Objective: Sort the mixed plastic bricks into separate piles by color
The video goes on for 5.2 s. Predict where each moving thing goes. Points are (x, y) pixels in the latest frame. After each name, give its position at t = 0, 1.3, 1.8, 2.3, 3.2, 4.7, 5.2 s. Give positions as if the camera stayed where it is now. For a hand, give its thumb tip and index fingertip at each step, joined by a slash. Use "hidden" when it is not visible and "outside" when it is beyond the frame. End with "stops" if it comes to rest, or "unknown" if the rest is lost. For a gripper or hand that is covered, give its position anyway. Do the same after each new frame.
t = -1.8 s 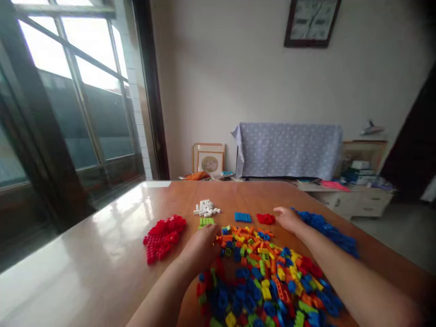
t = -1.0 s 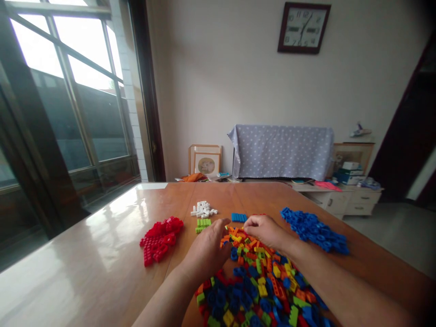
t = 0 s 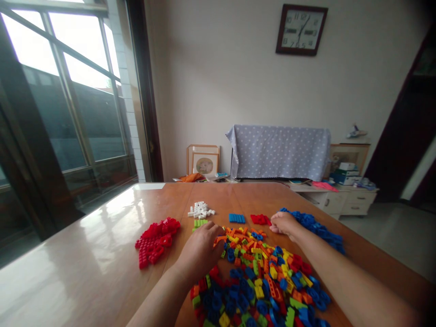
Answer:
red plastic brick: (270, 223) (267, 220) (255, 217) hidden hidden hidden hidden
right hand: (271, 223)/(271, 221) (270, 218)/(268, 218) (251, 221)/(250, 213) (261, 214)/(259, 213) (260, 220)/(260, 221) (274, 230)/(267, 228) (279, 225)/(273, 218)

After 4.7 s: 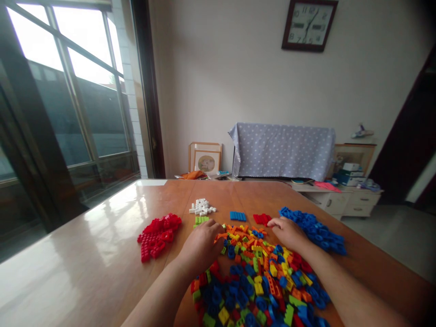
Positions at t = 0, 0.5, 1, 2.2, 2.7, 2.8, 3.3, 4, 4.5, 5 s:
red plastic brick: hidden hidden hidden hidden hidden hidden hidden (238, 215) (258, 213) (260, 215)
left hand: (222, 238)/(225, 238) (223, 239)/(225, 237) (223, 239)/(225, 238) (214, 233)/(216, 232) (212, 249)/(205, 252) (216, 255)/(207, 254) (206, 257)/(204, 258) (240, 220)/(240, 217) (260, 214)/(257, 211) (260, 215)/(258, 213)
right hand: (275, 228)/(268, 227) (279, 224)/(274, 217) (276, 226)/(266, 218) (279, 225)/(280, 234) (276, 226)/(284, 236) (278, 224)/(285, 235) (285, 218)/(291, 229) (288, 218)/(290, 228) (289, 215)/(293, 226) (290, 215)/(295, 226)

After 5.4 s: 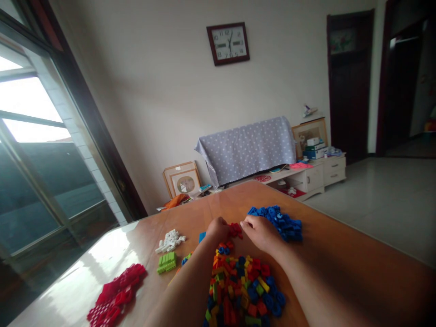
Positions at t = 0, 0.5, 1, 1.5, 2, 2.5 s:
left hand: (229, 231)/(227, 229) (228, 231)/(227, 228) (203, 249)/(204, 245) outside/(175, 326) (174, 315)/(177, 312) (176, 310)/(179, 310)
right hand: (243, 223)/(250, 233) (243, 223)/(249, 233) (240, 232)/(247, 240) stops

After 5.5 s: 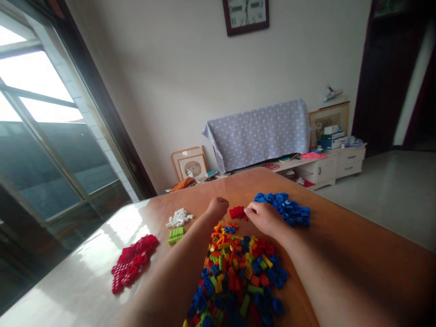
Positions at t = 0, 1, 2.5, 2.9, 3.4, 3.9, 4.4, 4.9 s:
red plastic brick: hidden hidden hidden (194, 255) (205, 252) (222, 231) (247, 213) (246, 215)
right hand: (247, 210)/(251, 218) (241, 220)/(249, 228) (239, 224)/(246, 232) (236, 228)/(244, 235) (211, 251)/(211, 251) (225, 232)/(225, 231) (248, 213)/(249, 214) (246, 214)/(248, 215)

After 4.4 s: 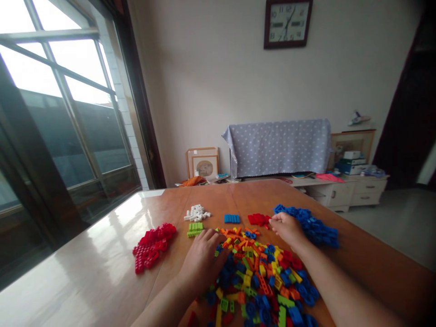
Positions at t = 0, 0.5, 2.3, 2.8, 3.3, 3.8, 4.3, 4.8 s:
right hand: (271, 221)/(271, 222) (269, 222)/(270, 223) (273, 219)/(273, 211) (272, 218)/(271, 215) (271, 217)/(270, 218) (270, 217)/(269, 217) (262, 222)/(260, 222) (252, 252)/(246, 250)

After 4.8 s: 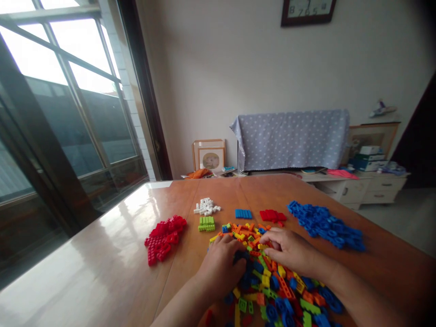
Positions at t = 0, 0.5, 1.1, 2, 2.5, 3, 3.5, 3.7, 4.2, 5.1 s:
left hand: (242, 264)/(247, 255) (237, 269)/(242, 260) (248, 262)/(247, 264) (212, 247)/(213, 249) (214, 247)/(218, 245) (217, 247)/(224, 239) (216, 249)/(221, 245) (219, 258)/(227, 251) (233, 238)/(224, 246) (232, 235)/(227, 242)
right hand: (269, 251)/(263, 248) (274, 249)/(274, 251) (271, 249)/(271, 252) (275, 239)/(275, 244) (281, 247)/(283, 251) (276, 252)/(273, 255) (274, 246)/(275, 250) (274, 245)/(274, 250) (272, 243)/(271, 247) (250, 230)/(251, 233)

